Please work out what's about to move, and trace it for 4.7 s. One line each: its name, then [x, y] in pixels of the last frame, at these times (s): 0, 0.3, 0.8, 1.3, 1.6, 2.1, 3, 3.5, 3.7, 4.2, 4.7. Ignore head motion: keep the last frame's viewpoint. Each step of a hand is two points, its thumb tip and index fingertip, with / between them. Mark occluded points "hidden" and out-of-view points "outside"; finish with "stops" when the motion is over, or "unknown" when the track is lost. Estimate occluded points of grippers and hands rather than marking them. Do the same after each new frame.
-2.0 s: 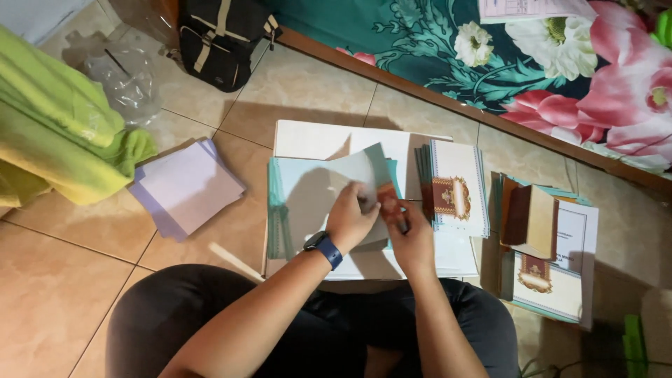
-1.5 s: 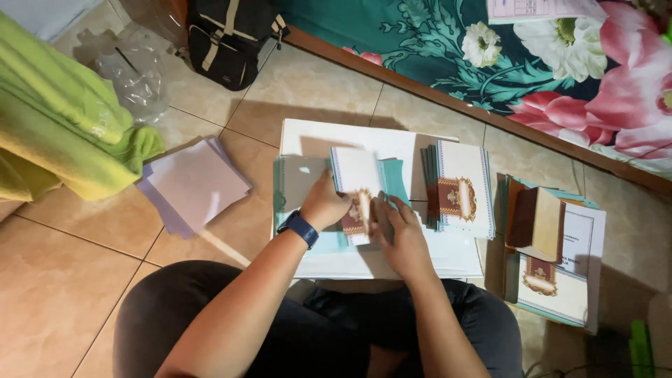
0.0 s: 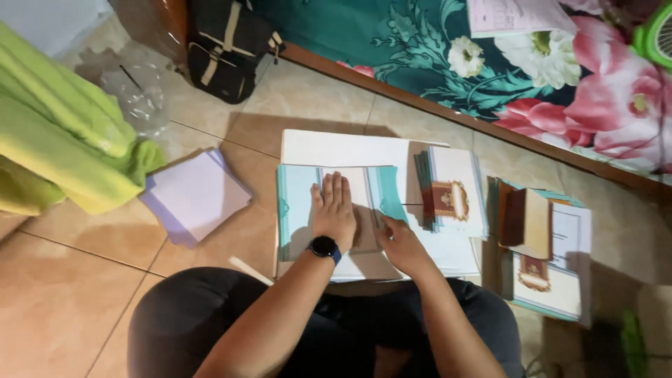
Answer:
teal and cream invitation card: [352, 208] [353, 209] [347, 207] [348, 209] [408, 179] [456, 189] [463, 193] stops
teal and cream invitation card: [299, 205] [299, 205] [299, 205] [299, 205] [299, 205] [299, 205] [332, 210] stops
left hand: [348, 203]/[345, 179] [359, 202]/[347, 167] [336, 193]/[333, 181] [344, 197]/[345, 183] [403, 201]/[394, 172] [450, 219]/[442, 194] [365, 231]/[369, 202] [372, 223]/[380, 193] [369, 226]/[367, 202] [366, 222]/[364, 200] [360, 222]/[362, 193]
right hand: [376, 232]/[382, 220] [375, 226]/[382, 217] [362, 223]/[373, 206] [364, 221]/[369, 214] [436, 207]/[442, 199] [468, 209]/[486, 201] [371, 227]/[401, 201] [381, 226]/[378, 222] [379, 223]/[376, 208] [373, 222]/[372, 196] [377, 228]/[400, 217]

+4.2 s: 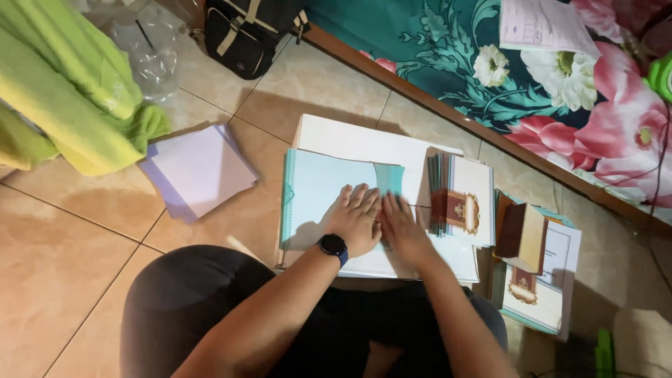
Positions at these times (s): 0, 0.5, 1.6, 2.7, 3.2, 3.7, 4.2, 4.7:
teal and cream invitation card: [342, 202] [343, 206] [356, 205] [350, 206] [352, 205] [421, 194] [469, 204] [468, 208]
left hand: [378, 224]/[376, 200] [370, 223]/[375, 194] [357, 202]/[358, 165] [354, 201]/[351, 175] [356, 202]/[351, 172] [399, 212]/[384, 176] [461, 224]/[445, 193] [386, 223]/[391, 203]
right hand: [382, 224]/[383, 198] [385, 230]/[406, 222] [363, 250]/[368, 224] [379, 237]/[384, 224] [369, 228]/[381, 216] [436, 222]/[438, 219] [482, 227]/[492, 216] [420, 221]/[426, 209]

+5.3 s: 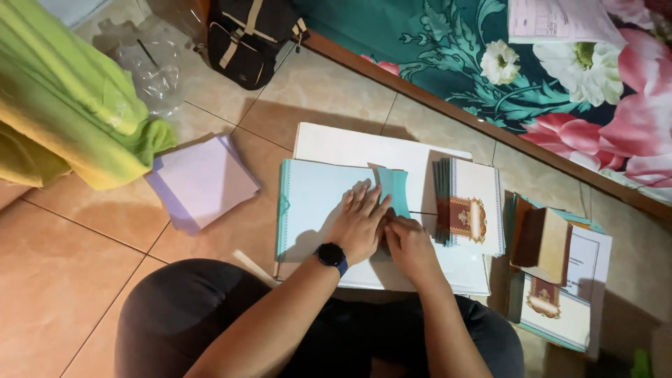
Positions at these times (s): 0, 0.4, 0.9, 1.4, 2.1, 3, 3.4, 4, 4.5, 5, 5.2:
teal and cream invitation card: [341, 212] [340, 208] [341, 208] [338, 212] [367, 204] [360, 213] [360, 213] [469, 198] [484, 203] [474, 209] [474, 209]
left hand: [378, 226]/[389, 195] [376, 223]/[375, 199] [376, 223]/[369, 197] [377, 215]/[372, 197] [365, 210]/[361, 200] [367, 209]/[366, 183] [361, 207]/[363, 183] [442, 217]/[426, 181] [465, 225]/[451, 191] [388, 237]/[390, 207] [373, 239]/[381, 206]
right hand: [385, 228]/[384, 223] [385, 210]/[382, 185] [394, 276]/[389, 247] [384, 230]/[396, 226] [397, 234]/[406, 213] [375, 228]/[380, 200] [388, 247]/[399, 234] [504, 225]/[503, 218] [505, 223]/[524, 218] [396, 239]/[418, 221] [386, 246]/[397, 223]

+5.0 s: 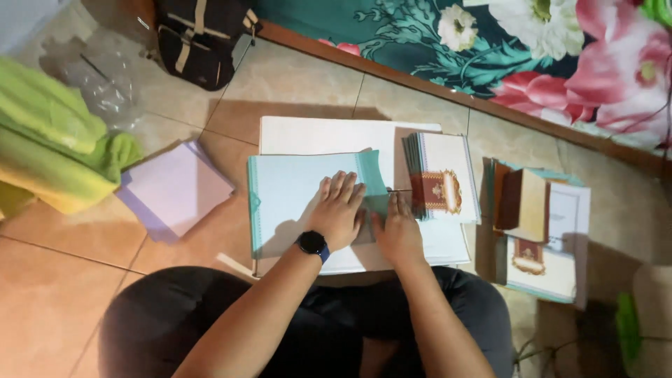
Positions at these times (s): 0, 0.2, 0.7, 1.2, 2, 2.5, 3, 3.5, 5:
teal and cream invitation card: [315, 202] [315, 202] [317, 198] [315, 199] [317, 192] [316, 195] [338, 190] [333, 197] [468, 175]
left hand: [362, 216]/[362, 186] [347, 220]/[353, 186] [349, 206]/[351, 179] [347, 211]/[349, 183] [354, 202]/[341, 175] [349, 192]/[342, 166] [335, 192]/[320, 176] [338, 195]/[333, 170] [409, 201]/[406, 171]
right hand: [373, 217]/[394, 196] [364, 225]/[373, 201] [371, 216]/[392, 199] [365, 220]/[359, 212] [371, 256]/[368, 231] [367, 216]/[372, 217] [356, 232]/[357, 209] [350, 212]/[352, 185] [497, 194]/[502, 189]

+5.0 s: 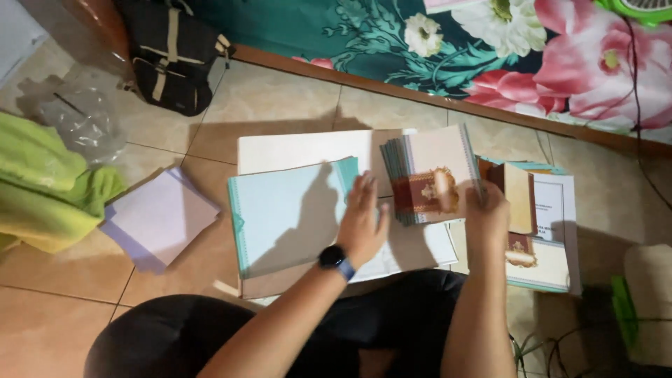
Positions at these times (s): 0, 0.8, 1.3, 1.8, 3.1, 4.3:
left hand: [383, 206]/[376, 177] [342, 218]/[341, 192] [340, 224]/[336, 198] [332, 227]/[333, 187] [327, 212]/[330, 193] [316, 204]/[304, 179]
right hand: [468, 190]/[473, 184] [367, 214]/[384, 193] [365, 211]/[365, 203] [346, 221]/[344, 212] [356, 234]/[363, 218] [339, 240]/[336, 226]

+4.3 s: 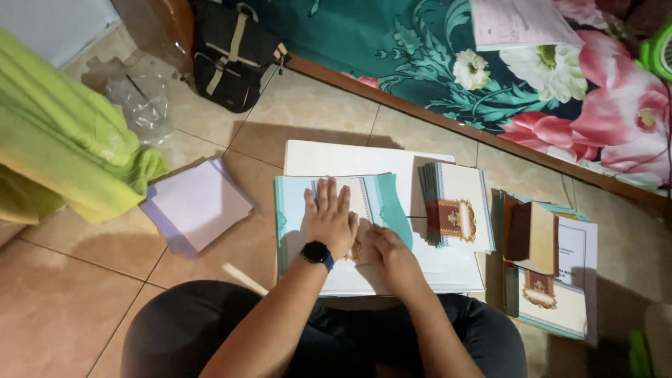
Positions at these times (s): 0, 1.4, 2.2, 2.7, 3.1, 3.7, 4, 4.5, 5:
teal and cream invitation card: [343, 218] [344, 219] [484, 202] [462, 204] stops
teal and cream invitation card: [293, 218] [293, 218] [293, 218] [293, 218] [293, 218] [330, 223] stops
left hand: [355, 214]/[345, 188] [355, 208]/[346, 179] [448, 216]/[425, 181] [450, 223]/[435, 193] [373, 233]/[370, 204] [371, 238]/[368, 212] [370, 236]/[367, 211] [366, 234]/[365, 208] [365, 229]/[362, 204]
right hand: [371, 253]/[369, 238] [362, 231]/[376, 220] [503, 219]/[522, 204] [477, 218]/[493, 208] [390, 227]/[411, 209] [395, 230]/[396, 215] [398, 227]/[399, 220] [381, 234]/[372, 216] [376, 252]/[375, 220]

